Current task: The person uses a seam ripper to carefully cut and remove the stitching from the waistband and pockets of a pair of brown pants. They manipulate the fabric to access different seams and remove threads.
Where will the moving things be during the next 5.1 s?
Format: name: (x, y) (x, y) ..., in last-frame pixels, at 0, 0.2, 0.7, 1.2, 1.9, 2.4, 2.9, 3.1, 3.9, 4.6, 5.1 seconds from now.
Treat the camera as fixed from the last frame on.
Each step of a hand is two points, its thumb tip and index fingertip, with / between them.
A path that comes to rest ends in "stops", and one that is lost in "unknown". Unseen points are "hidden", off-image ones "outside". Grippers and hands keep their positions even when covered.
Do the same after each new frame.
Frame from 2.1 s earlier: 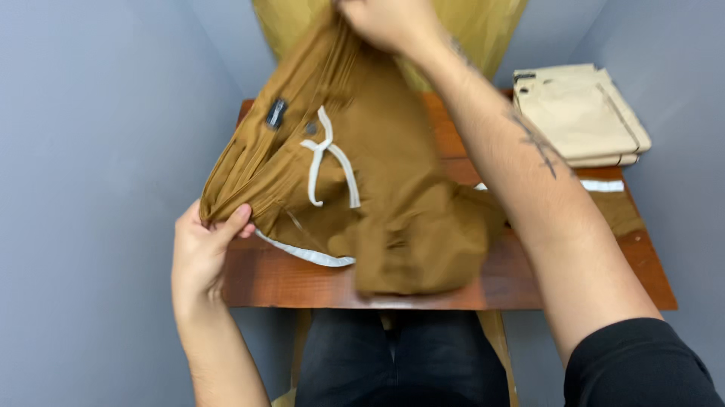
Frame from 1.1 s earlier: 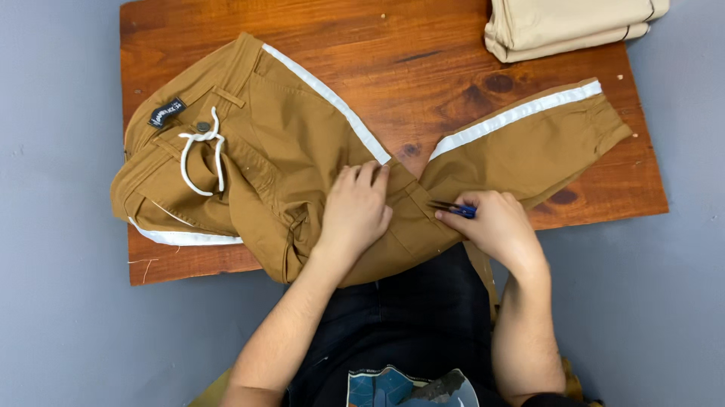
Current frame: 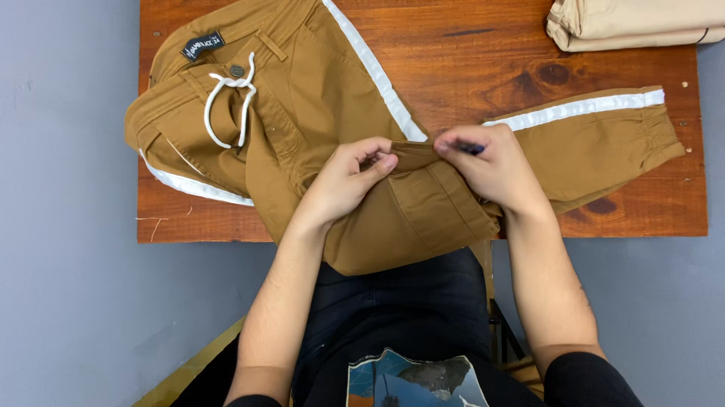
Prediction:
brown pants with white side stripes: (340, 136) (340, 137) (331, 162) (344, 172) (340, 156) (332, 165) (329, 167) (331, 168) (376, 189) (360, 185) (359, 178)
blue thread snips: (468, 147) (478, 130) (468, 139) (478, 156) (452, 191) (464, 198) (455, 191) (452, 196) (449, 230) (451, 267) (480, 223)
left hand: (395, 165)/(404, 163) (407, 194)/(401, 168) (398, 211)/(397, 206) (397, 217)/(396, 197) (393, 186)/(383, 205) (384, 179)/(399, 165) (378, 179)/(392, 164) (376, 180)/(393, 169) (403, 195)/(404, 178) (349, 184)/(352, 160) (399, 169)/(393, 170)
right hand: (437, 152)/(439, 160) (445, 139)/(454, 155) (428, 146)/(445, 166) (449, 155)/(462, 184) (412, 211)/(450, 171) (433, 208)/(457, 225) (423, 199)/(466, 217) (419, 210)/(462, 222) (436, 233)/(447, 220) (440, 244)/(440, 236) (445, 220)/(460, 218)

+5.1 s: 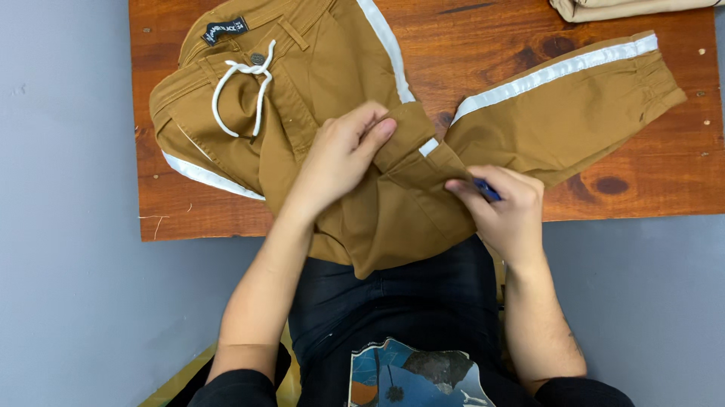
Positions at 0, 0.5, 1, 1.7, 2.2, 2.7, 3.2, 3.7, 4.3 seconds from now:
blue thread snips: (485, 188) (488, 185) (485, 175) (475, 176) (479, 157) (421, 152) (414, 153) (414, 155) (480, 175)
left hand: (394, 130)/(389, 132) (415, 162)/(419, 135) (399, 129)/(417, 115) (411, 154)/(407, 146) (389, 158)/(382, 163) (382, 164)/(384, 168) (380, 168)/(383, 171) (382, 169)/(385, 174) (159, 230)/(182, 241)
right hand: (447, 185)/(464, 182) (451, 184)/(464, 189) (458, 173)/(480, 204) (452, 175)/(470, 201) (463, 162)/(470, 167) (427, 161)/(431, 139) (417, 164)/(431, 141) (417, 163)/(430, 148) (470, 193)/(489, 169)

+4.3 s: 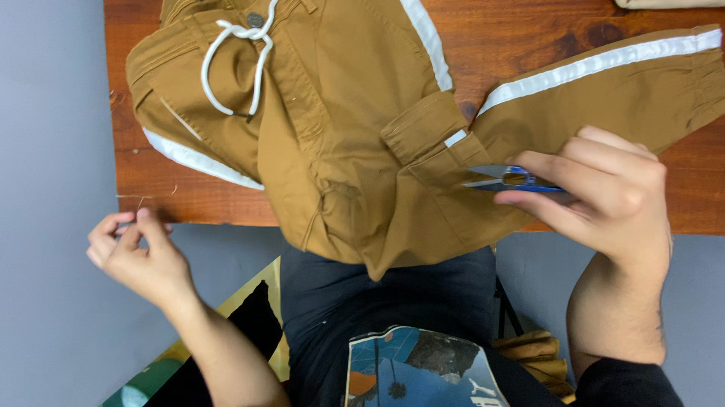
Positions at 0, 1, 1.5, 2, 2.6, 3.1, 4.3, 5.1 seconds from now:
blue thread snips: (512, 179) (527, 200) (476, 177) (452, 161) (449, 146) (442, 172) (441, 175) (506, 159)
left hand: (142, 214)/(169, 225) (429, 159)/(417, 151) (416, 168)/(412, 166) (413, 174)/(410, 173) (409, 174)/(408, 173) (404, 174)/(404, 175) (394, 181)/(397, 179) (395, 146)/(388, 116)
right hand: (499, 198)/(522, 172) (507, 217)/(523, 192) (466, 193)/(484, 165) (452, 172)/(466, 150) (456, 158)/(463, 135) (435, 182)/(464, 166) (442, 191)/(459, 173) (462, 169)/(483, 169)

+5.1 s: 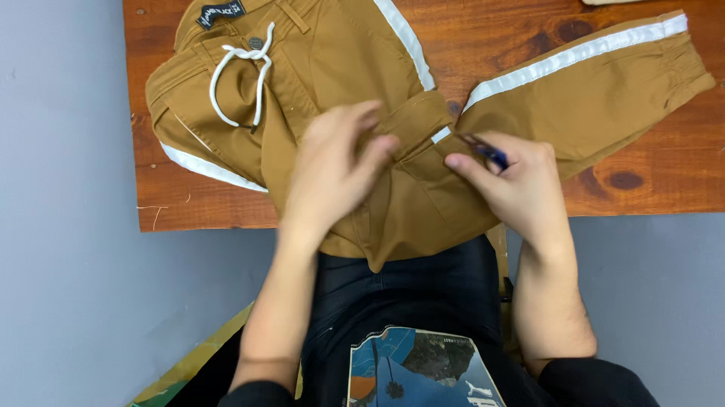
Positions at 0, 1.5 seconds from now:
brown pants with white side stripes: (365, 130) (361, 144)
blue thread snips: (487, 151) (414, 200)
left hand: (380, 144)/(373, 118) (381, 164)/(382, 183)
right hand: (447, 164)/(467, 163) (389, 188)/(398, 179)

